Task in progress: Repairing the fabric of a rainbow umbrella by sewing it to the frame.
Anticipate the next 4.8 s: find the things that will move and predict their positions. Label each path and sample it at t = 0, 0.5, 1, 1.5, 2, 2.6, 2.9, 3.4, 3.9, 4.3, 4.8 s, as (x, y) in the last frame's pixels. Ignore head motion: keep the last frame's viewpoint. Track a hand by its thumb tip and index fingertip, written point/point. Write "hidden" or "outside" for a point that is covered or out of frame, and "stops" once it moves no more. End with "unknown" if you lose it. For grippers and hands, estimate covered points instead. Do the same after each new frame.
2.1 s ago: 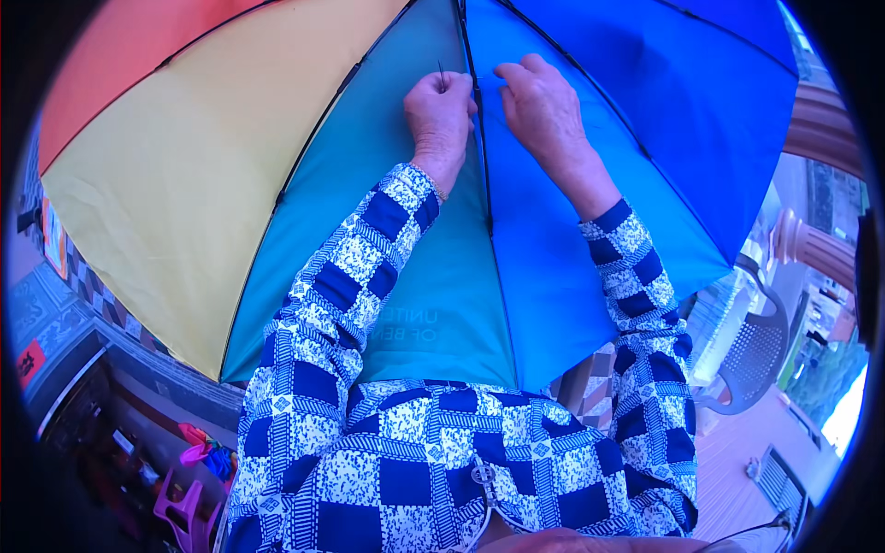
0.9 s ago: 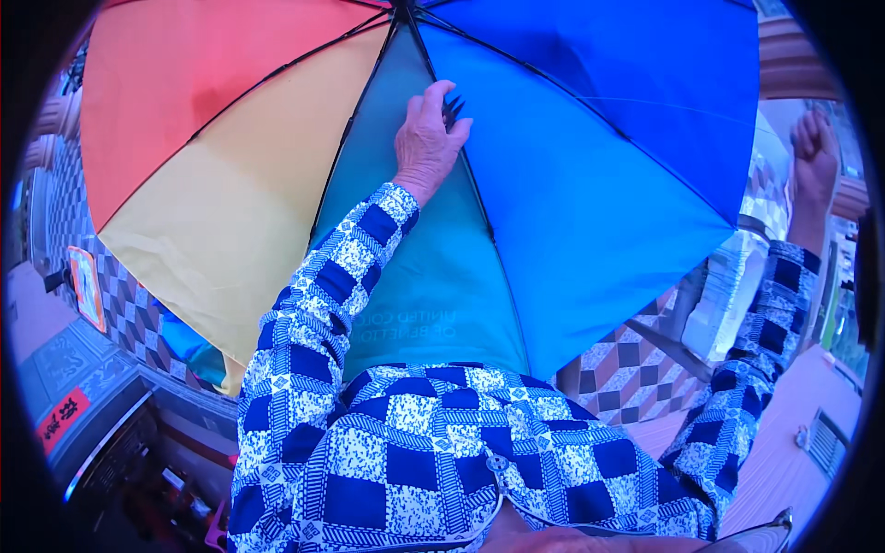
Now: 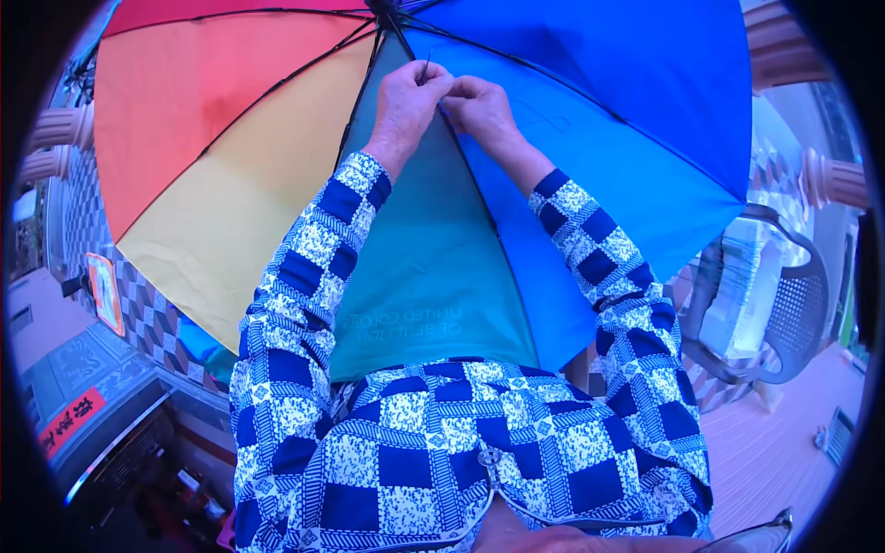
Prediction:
rainbow umbrella: (408, 118) (390, 130) (388, 138) (393, 149) (400, 140) (419, 145) (415, 151) (406, 156) (401, 165) stops
small black thread snips: (423, 73) (393, 97) (398, 105) (424, 117) (412, 79) (414, 78) (391, 78) (420, 91) (422, 106) (429, 114) (423, 109)
sewing needle with green thread: (444, 97) (597, 76) (688, 74) (743, 60) (441, 98) (446, 87) (455, 86) (638, 67) (720, 95) (732, 91) (736, 109)
left hand: (449, 77)/(445, 80) (410, 97)/(405, 102) (417, 115)/(400, 120) (426, 125)/(422, 117) (432, 86)/(429, 89) (440, 79)/(438, 81) (423, 77)/(422, 82) (433, 99)/(425, 100) (425, 112)/(415, 109) stops
right hand: (442, 108)/(436, 100) (621, 69)/(618, 66) (716, 80)/(719, 84) (777, 75)/(777, 75) (450, 116)/(443, 106) (448, 90)/(444, 89) (463, 84)/(457, 85) (639, 73)/(635, 72) (724, 98)/(723, 94) (734, 98)/(731, 90) (738, 113)/(733, 106)

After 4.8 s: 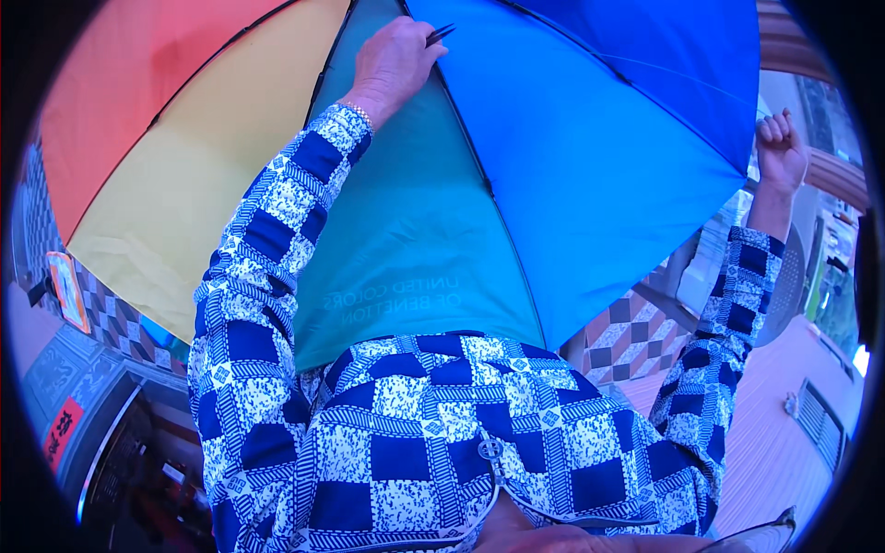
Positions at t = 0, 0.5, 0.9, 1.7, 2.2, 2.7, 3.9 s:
small black thread snips: (438, 36) (446, 51) (435, 54) (431, 63) (400, 70) (343, 85) (379, 119)
sewing needle with green thread: (785, 113) (821, 123) (823, 133) (823, 141) (751, 105) (528, 122) hidden
left hand: (441, 47)/(427, 42) (441, 61)/(429, 52) (440, 63)/(426, 49) (431, 74)/(416, 67) (414, 78)/(396, 78) (368, 85)/(362, 83) (383, 111)/(376, 102)
right hand: (786, 118)/(782, 110) (823, 127)/(821, 121) (825, 137)/(826, 134) (823, 143)/(823, 143) (759, 122)/(748, 107) (538, 121)/(530, 119) unknown

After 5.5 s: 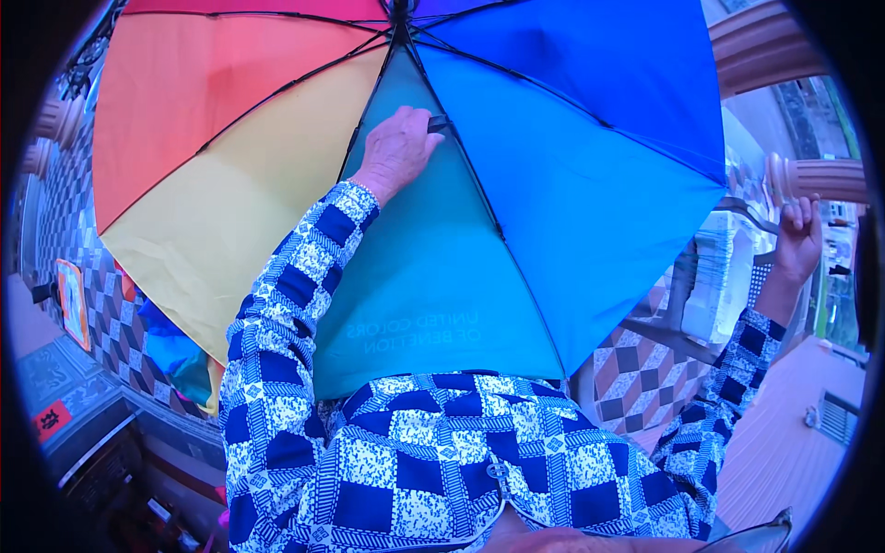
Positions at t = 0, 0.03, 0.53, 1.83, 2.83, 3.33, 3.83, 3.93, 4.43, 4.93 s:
rainbow umbrella: (408, 111) (408, 111) (416, 112) (397, 77) (180, 162) hidden hidden outside outside (387, 57)
small black thread snips: (437, 124) (437, 123) hidden (420, 14) hidden hidden hidden hidden hidden hidden
sewing needle with green thread: (813, 202) (815, 201) (826, 212) (503, 281) (603, 262) (674, 248) hidden hidden hidden hidden
left hand: (438, 134)/(422, 121) (439, 134)/(424, 119) (434, 122)/(431, 122) outside unknown
right hand: (813, 204)/(810, 196) (815, 206)/(812, 198) (829, 223)/(825, 214) (510, 281)/(503, 281) (719, 271)/(685, 259) (702, 300)/(651, 253) (510, 332)/(498, 283) (506, 345)/(487, 302) (652, 119)/(639, 115) (556, 8)/(537, 11)

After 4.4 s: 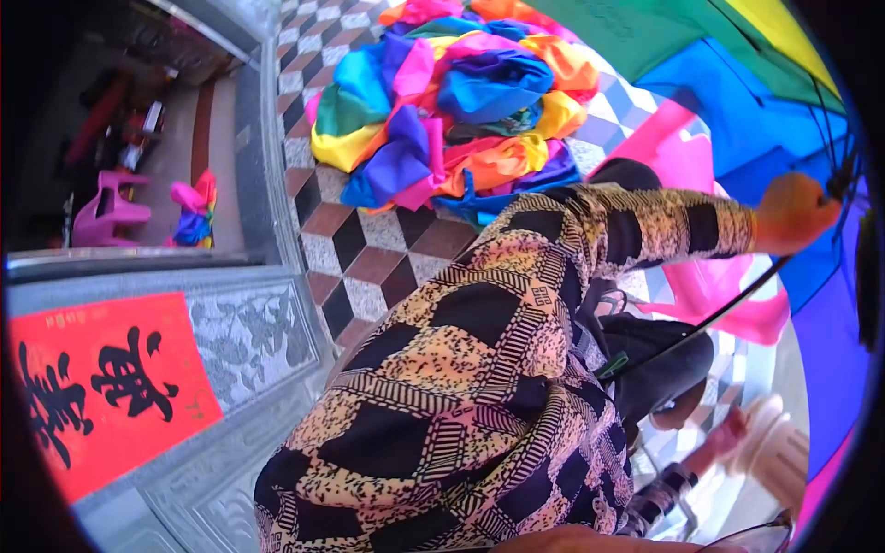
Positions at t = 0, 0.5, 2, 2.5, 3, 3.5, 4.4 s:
rainbow umbrella: (788, 152) (725, 184) (198, 170) (215, 194) stops
small black thread snips: hidden hidden hidden (491, 116) (721, 164) (657, 129) (566, 96)
sewing needle with green thread: hidden hidden hidden hidden (760, 203) (769, 346) (709, 298)
left hand: (830, 218)/(808, 233) (744, 287)/(726, 296) (260, 114)/(274, 126) (513, 109)/(516, 114) (733, 173)/(737, 177) (674, 177)/(669, 178) (584, 116)/(580, 119)
right hand: (749, 424)/(749, 412) (802, 304)/(794, 291) (740, 195)/(732, 188) (774, 210)/(760, 202) (790, 218)/(775, 210) (775, 359)/(773, 355) (719, 314)/(707, 311)

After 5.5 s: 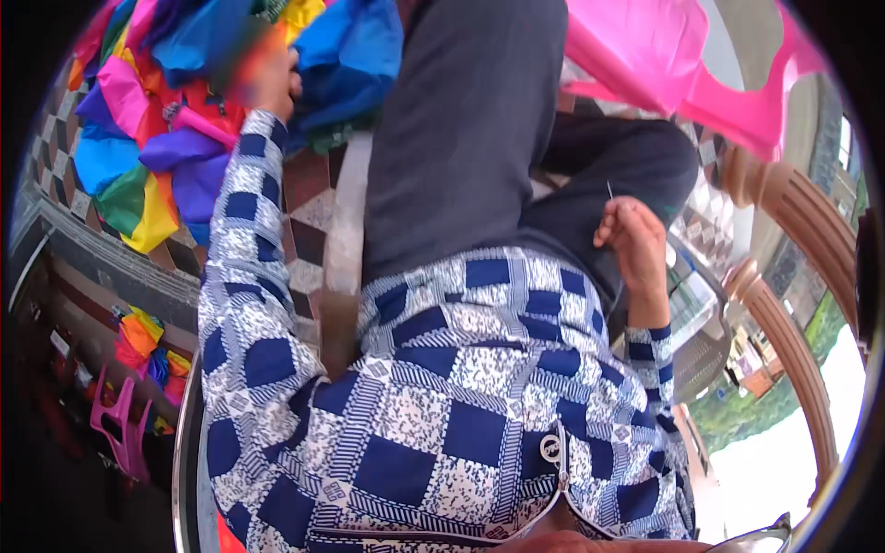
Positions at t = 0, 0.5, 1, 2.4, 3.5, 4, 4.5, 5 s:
rainbow umbrella: (228, 41) outside outside (583, 67) (558, 77) outside hidden hidden
small black thread snips: hidden hidden hidden hidden hidden hidden (679, 177) (709, 195)
sewing needle with green thread: (610, 192) (594, 192) (624, 154) hidden hidden (640, 213) (649, 231) (658, 238)
right hand: (625, 201)/(608, 203) (611, 205)/(596, 204) (605, 159)/(615, 137) (604, 229)/(599, 221) (589, 232)/(585, 217) (605, 231)/(606, 210) (616, 248)/(615, 230) (623, 246)/(621, 227)

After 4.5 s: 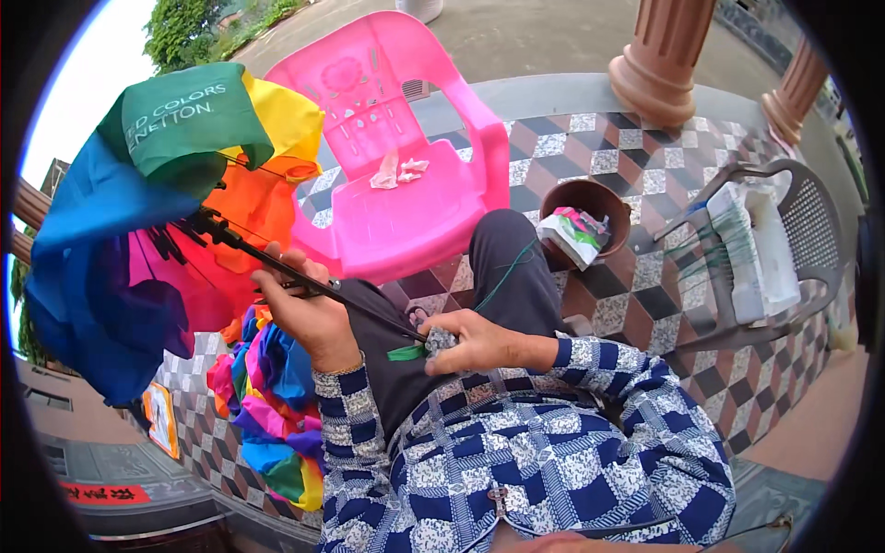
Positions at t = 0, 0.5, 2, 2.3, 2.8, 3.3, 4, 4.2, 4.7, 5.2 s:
rainbow umbrella: (187, 221) (229, 123) (106, 187) (155, 137) (395, 165) (400, 249) (376, 245) (380, 250) (385, 270) (388, 288)
small black thread snips: (297, 283) (364, 230) (172, 152) (235, 173) hidden hidden (379, 281) (377, 278) (371, 271) (346, 262)
sewing needle with green thread: (477, 307) (488, 298) hidden (404, 380) hidden hidden hidden hidden hidden (468, 282)
left hand: (260, 262)/(282, 236) (320, 187)/(345, 184) (114, 141)/(145, 111) (191, 125)/(231, 100) outside (333, 145)/(347, 155) (391, 289)/(389, 298) (389, 285)/(388, 295) (393, 276)/(393, 278) (362, 249)/(365, 258)
right hand: (430, 370)/(428, 354) (434, 359)/(426, 346) (484, 444)/(470, 417) (438, 429)/(439, 401) (445, 335)/(435, 316) (481, 330)/(485, 326) (459, 348)/(465, 344) (459, 347)/(465, 342) (474, 342)/(480, 337) (478, 302)/(479, 295)

